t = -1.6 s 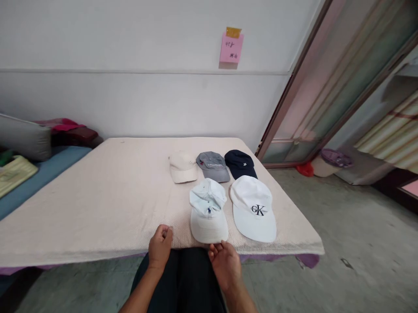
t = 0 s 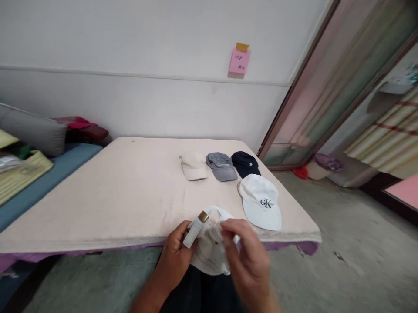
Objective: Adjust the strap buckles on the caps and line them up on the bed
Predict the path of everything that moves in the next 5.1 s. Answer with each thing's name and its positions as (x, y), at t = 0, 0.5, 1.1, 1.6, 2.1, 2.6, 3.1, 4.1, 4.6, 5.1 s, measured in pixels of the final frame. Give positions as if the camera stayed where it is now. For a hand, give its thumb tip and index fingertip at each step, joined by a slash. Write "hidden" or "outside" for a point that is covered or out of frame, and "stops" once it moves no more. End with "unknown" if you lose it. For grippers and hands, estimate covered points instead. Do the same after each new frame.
pale blue polo cap: (210, 243) (201, 269) (201, 269) (200, 280) (190, 265) (183, 258) (164, 255) (123, 211) (110, 196) (110, 196)
left hand: (197, 238)/(203, 233) (201, 240)/(203, 237) (199, 241)/(202, 243) (203, 246)/(202, 253) (164, 211)/(167, 215) (151, 219)/(164, 217) (134, 271)/(139, 258) unknown
right hand: (226, 239)/(222, 229) (208, 242)/(197, 238) (216, 227)/(213, 229) (204, 233)/(205, 241) (220, 216)/(212, 218) (208, 231)/(200, 224) (191, 217)/(182, 213) (196, 230)/(194, 230) (253, 230)/(256, 229) (261, 217)/(264, 223)

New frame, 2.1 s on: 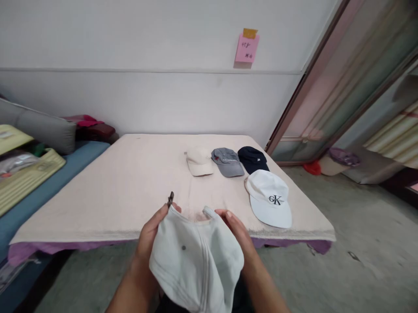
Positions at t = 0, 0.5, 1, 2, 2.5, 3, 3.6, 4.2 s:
pale blue polo cap: (197, 259) (188, 253) (167, 248) (129, 204) (118, 191) stops
white CK cap: (269, 197) (269, 197) (269, 197) (269, 197) (269, 197) (264, 192) (194, 200) (197, 232)
left hand: (170, 207)/(172, 210) (157, 214)/(170, 212) (142, 262)/(147, 250) unknown
right hand: (227, 212)/(218, 214) (214, 227)/(206, 220) (197, 212)/(187, 209) (202, 225)/(200, 226) (260, 227)/(264, 226) (269, 214)/(272, 220) (222, 227)/(220, 226) (226, 229)/(224, 224)

